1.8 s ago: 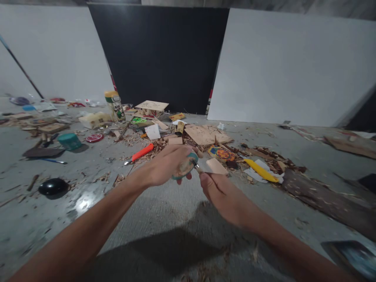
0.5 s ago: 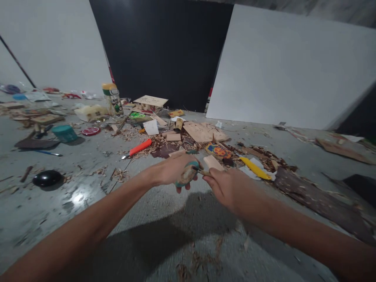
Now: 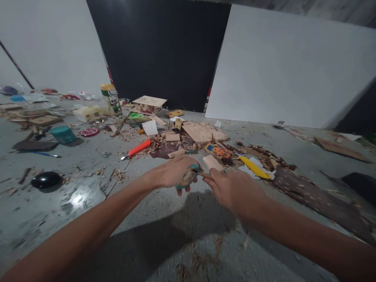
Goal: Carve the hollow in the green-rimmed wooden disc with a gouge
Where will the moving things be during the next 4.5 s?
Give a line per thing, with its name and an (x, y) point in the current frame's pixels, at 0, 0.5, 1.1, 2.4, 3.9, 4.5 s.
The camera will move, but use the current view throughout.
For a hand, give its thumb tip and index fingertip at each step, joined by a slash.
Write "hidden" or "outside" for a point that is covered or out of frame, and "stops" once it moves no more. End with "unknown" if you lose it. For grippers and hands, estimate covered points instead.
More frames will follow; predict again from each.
green-rimmed wooden disc: (188, 176) (188, 177) (187, 177) (179, 147) (178, 145) (165, 137)
wooden-handled gouge: (207, 176) (207, 177) (206, 177) (207, 162) (195, 165) (192, 166)
left hand: (201, 176)/(200, 181) (202, 177)/(201, 182) (200, 175)/(200, 182) (178, 125)/(198, 128) (174, 135)/(184, 130) (162, 124)/(172, 122)
right hand: (207, 179)/(211, 186) (205, 180)/(211, 189) (202, 178)/(210, 190) (202, 164)/(189, 145) (195, 169)/(182, 149) (200, 171)/(183, 158)

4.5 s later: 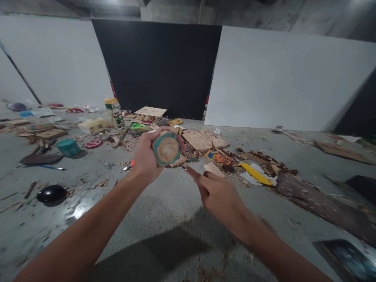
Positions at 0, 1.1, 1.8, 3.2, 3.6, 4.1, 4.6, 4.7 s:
green-rimmed wooden disc: (167, 149) (177, 160) (178, 162) (202, 158) (187, 148) (176, 145) (200, 201) (199, 202)
wooden-handled gouge: (194, 175) (205, 172) (205, 172) (223, 157) (214, 164) (203, 187) stops
small dark brown sandpaper piece: (229, 168) hidden hidden hidden hidden (231, 166) (222, 189) (219, 191)
left hand: (164, 136)/(173, 134) (174, 143)/(187, 142) (177, 146)/(189, 146) (201, 160)/(201, 141) (183, 150)/(184, 139) (179, 142)/(180, 136) (201, 209)/(201, 196) (202, 207)/(197, 200)
right hand: (201, 180)/(185, 167) (204, 173)/(192, 162) (203, 173)/(191, 162) (212, 162)/(211, 167) (204, 170)/(201, 166) (223, 166)/(223, 160) (222, 183)/(216, 184) (215, 191)/(208, 189)

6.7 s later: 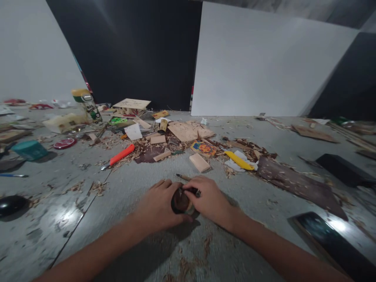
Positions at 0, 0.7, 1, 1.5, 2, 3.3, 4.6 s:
small dark brown sandpaper piece: (190, 191) (185, 193) (189, 193) (194, 196) (189, 195) (193, 190) (197, 196)
left hand: (191, 222)/(183, 192) (189, 215)/(180, 194) (191, 216)/(180, 194) (189, 214)/(180, 193) (189, 219)/(185, 191) (190, 215)/(185, 186) (195, 219)/(185, 189)
right hand: (188, 192)/(181, 189) (186, 192)/(182, 198) (188, 193)/(185, 198) (188, 196)/(184, 200) (193, 193)/(188, 198) (194, 191)/(189, 195) (193, 196)/(192, 204)

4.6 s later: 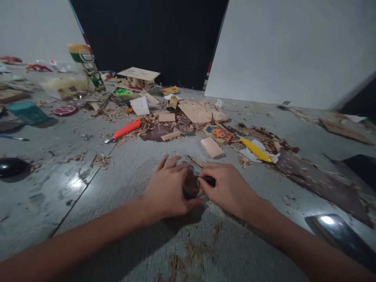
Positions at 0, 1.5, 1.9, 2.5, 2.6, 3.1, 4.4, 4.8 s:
green-rimmed wooden disc: (192, 186) hidden (167, 157) (171, 123) (167, 119) (163, 125) (195, 116) (195, 117)
wooden-handled gouge: (199, 163) (203, 165) (208, 151) (253, 126) (261, 119) (258, 120) hidden (236, 125)
small dark brown sandpaper piece: (206, 181) (240, 161) stops
left hand: (202, 204)/(193, 173) (161, 165)/(185, 158) (167, 163)/(176, 146) (158, 98)/(191, 108) (153, 96)/(186, 106) (148, 106)/(180, 109) (191, 79)/(226, 87) (191, 82)/(224, 90)
right hand: (202, 181)/(200, 188) (212, 166)/(212, 169) (213, 157)/(211, 156) (249, 139)/(247, 114) (252, 137)/(253, 116) (259, 139)/(260, 121) unknown

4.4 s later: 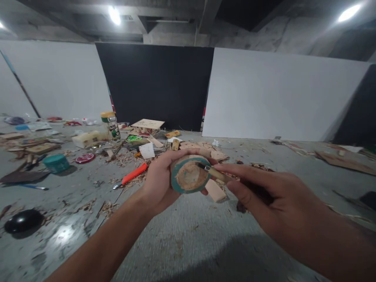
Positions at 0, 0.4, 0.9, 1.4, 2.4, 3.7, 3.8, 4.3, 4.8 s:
green-rimmed wooden disc: (190, 175) (191, 174) (190, 172) (188, 170) (183, 166) (180, 164) (179, 163) (181, 165) (178, 160)
wooden-handled gouge: hidden (223, 179) (220, 183) (215, 180) (208, 178) (204, 181) (203, 180) (205, 182) (220, 168)
left hand: (186, 149)/(209, 156) (186, 149)/(208, 156) (190, 153)/(209, 154) (189, 154)/(203, 150) (179, 146)/(199, 146) (173, 147)/(189, 142) (172, 147)/(188, 141) (173, 147)/(191, 143) (166, 145)/(182, 132)

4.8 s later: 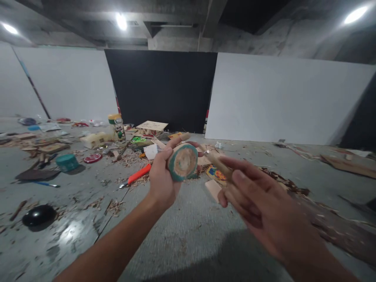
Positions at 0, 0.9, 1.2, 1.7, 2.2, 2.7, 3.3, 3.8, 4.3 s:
green-rimmed wooden disc: (183, 161) (184, 164) (182, 162) (191, 163) (187, 158) (186, 159) (181, 161) (184, 165) (181, 165)
wooden-handled gouge: (223, 169) (202, 190) (199, 187) (214, 182) (201, 188) (205, 184) (199, 189) (206, 185) (195, 196)
left hand: (172, 147)/(187, 135) (172, 150)/(194, 142) (167, 150)/(187, 135) (182, 140)/(210, 139) (173, 144)/(190, 133) (173, 147)/(185, 133) (166, 155)/(175, 136) (167, 155)/(183, 136) (165, 161)/(172, 139)
right hand: (231, 170)/(216, 163) (206, 191)/(194, 186) (206, 191)/(195, 184) (219, 193)/(203, 181) (208, 196)/(196, 187) (205, 192)/(194, 180) (202, 194)/(191, 184) (208, 197)/(196, 186) (199, 205)/(191, 192)

